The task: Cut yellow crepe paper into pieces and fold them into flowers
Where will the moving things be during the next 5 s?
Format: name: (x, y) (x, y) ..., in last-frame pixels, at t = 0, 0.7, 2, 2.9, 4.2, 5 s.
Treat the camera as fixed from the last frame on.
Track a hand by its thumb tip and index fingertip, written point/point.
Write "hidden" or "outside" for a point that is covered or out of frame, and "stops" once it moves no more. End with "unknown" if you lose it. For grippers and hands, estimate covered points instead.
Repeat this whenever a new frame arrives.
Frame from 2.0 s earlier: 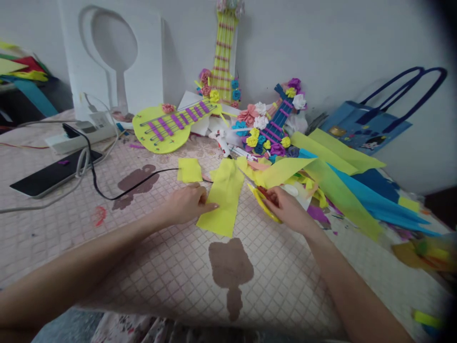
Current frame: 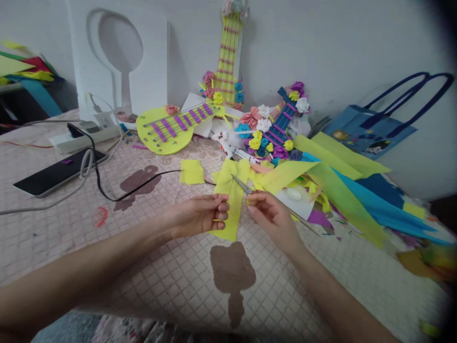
red and yellow handled scissors: (250, 192) (250, 192) (250, 192) (255, 199) (257, 200) (257, 203)
left hand: (224, 201)/(228, 201) (233, 213)/(239, 214) (235, 215)/(239, 222) (215, 194)/(211, 194) (213, 225)/(212, 233) (224, 205)/(222, 207)
right hand: (251, 208)/(249, 201) (230, 220)/(234, 216) (235, 222)/(237, 231) (258, 207)/(264, 202) (247, 214)/(251, 206) (243, 218)/(250, 211)

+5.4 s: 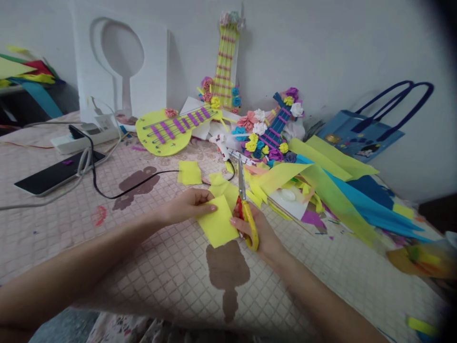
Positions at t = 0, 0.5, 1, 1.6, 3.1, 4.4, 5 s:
red and yellow handled scissors: (244, 207) (248, 206) (251, 210) (234, 238) stops
yellow crepe paper sheet: (218, 222) (221, 220) (210, 200) (200, 187) (197, 202) stops
left hand: (219, 208)/(216, 211) (214, 218)/(215, 215) (204, 199)/(203, 195) (193, 177)/(193, 176) (193, 199)/(194, 196) (192, 198)/(193, 195) (192, 203)/(196, 199)
right hand: (230, 220)/(238, 213) (233, 217)/(239, 212) (248, 210)/(239, 214) (249, 226)/(224, 259) (244, 224)/(221, 259) (246, 223)/(230, 264) (245, 224)/(225, 267)

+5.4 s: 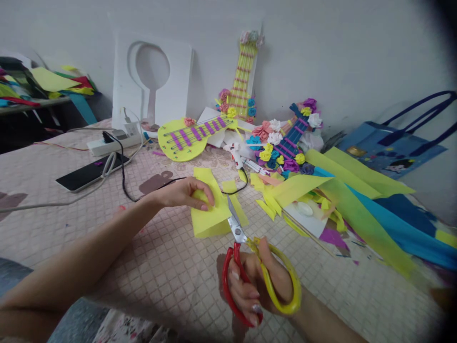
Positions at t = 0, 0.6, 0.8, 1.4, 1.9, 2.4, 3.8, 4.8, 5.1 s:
red and yellow handled scissors: (247, 250) (246, 250) (244, 252) (246, 249) (244, 251) (244, 251) (245, 250) (270, 231) (268, 228)
yellow crepe paper sheet: (211, 212) (211, 213) (211, 213) (210, 213) (210, 216) (212, 218) (213, 226) (220, 221) (226, 227)
left hand: (208, 211)/(211, 207) (208, 211)/(213, 207) (208, 211)/(214, 206) (207, 211)/(214, 205) (208, 215)/(215, 210) (208, 217)/(217, 211) (211, 228)/(219, 224) (222, 212)/(233, 208) (231, 220)/(239, 196)
right hand: (260, 235)/(237, 278) (261, 235)/(237, 280) (263, 237)/(234, 283) (263, 237)/(241, 279) (259, 239)/(233, 283) (258, 241)/(236, 279) (259, 242)/(233, 275) (256, 229)/(257, 238) (244, 233)/(252, 232)

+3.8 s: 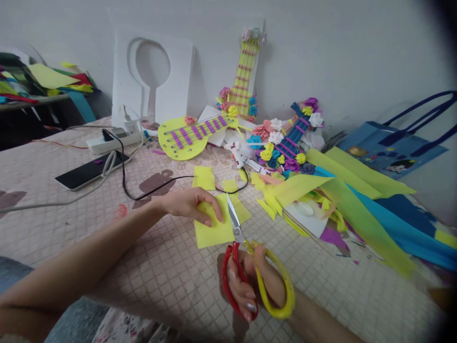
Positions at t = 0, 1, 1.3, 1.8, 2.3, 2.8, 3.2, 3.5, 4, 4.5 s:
red and yellow handled scissors: (246, 250) (271, 231) (269, 227) (268, 227) (266, 229) (265, 230) (273, 225) (281, 221) (288, 220) (286, 222)
yellow crepe paper sheet: (214, 226) (221, 221) (227, 227) (229, 234) (226, 227) (225, 232) (231, 227) (238, 214) (242, 217) (242, 217)
left hand: (212, 228)/(220, 223) (223, 211)/(234, 208) (232, 220)/(240, 196) (230, 229)/(231, 218) (223, 194)/(219, 199) (207, 164)/(206, 148) (229, 212)/(233, 200) (233, 207)/(228, 200) (233, 215)/(234, 206) (233, 215)/(234, 207)
right hand: (260, 242)/(234, 275) (257, 229)/(258, 238) (245, 233)/(253, 232) (244, 233)/(253, 231) (242, 236)/(248, 236) (242, 236)/(249, 237) (251, 228)/(256, 231) (255, 224)/(262, 226) (262, 222)/(270, 221) (259, 222)/(271, 219)

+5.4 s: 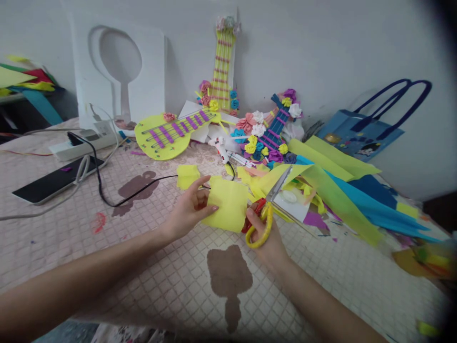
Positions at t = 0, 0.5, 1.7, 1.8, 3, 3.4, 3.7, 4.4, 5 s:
red and yellow handled scissors: (266, 209) (270, 211) (254, 213) (257, 210) (251, 210) (256, 209) (258, 208) (249, 211) (260, 206)
yellow crepe paper sheet: (226, 205) (228, 220) (223, 229) (223, 228) (222, 233) (225, 227) (226, 223) (228, 235) (227, 226)
left hand: (220, 208)/(213, 180) (221, 211)/(218, 208) (222, 221)/(220, 213) (222, 221)/(219, 213) (229, 218)/(222, 226) (223, 215)/(224, 217) (220, 201)/(223, 208) (225, 219)/(221, 224) (222, 211)/(216, 218)
right hand: (247, 210)/(252, 212) (248, 216)/(257, 209) (237, 221)/(246, 218) (239, 219)/(248, 216) (234, 217)/(243, 215) (239, 214)/(248, 213) (241, 212)/(249, 212) (232, 224)/(243, 217) (243, 210)/(252, 209)

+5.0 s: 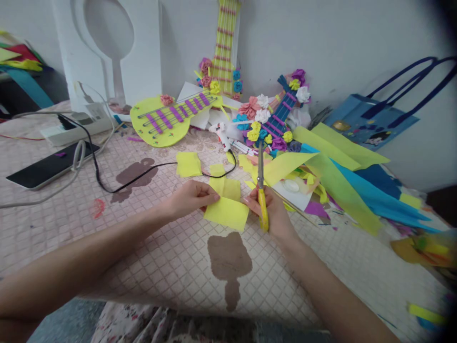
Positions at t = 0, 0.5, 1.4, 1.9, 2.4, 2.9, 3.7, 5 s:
red and yellow handled scissors: (261, 194) (255, 200) (264, 196) (264, 196) (253, 202) (251, 201) (254, 199) (245, 205)
yellow crepe paper sheet: (227, 213) (223, 217) (229, 205) (222, 203) (223, 213) (226, 226) (229, 228) (219, 210)
smaller yellow crepe paper piece: (228, 188) (228, 188) (228, 188) (214, 202) (200, 216) (202, 226) (205, 227) (195, 217)
right hand: (244, 198)/(253, 197) (237, 208)/(246, 204) (246, 198)/(254, 198) (251, 195)/(252, 201) (235, 207)/(242, 206) (234, 209)/(242, 207) (236, 206)/(243, 205) (227, 219)/(239, 210)

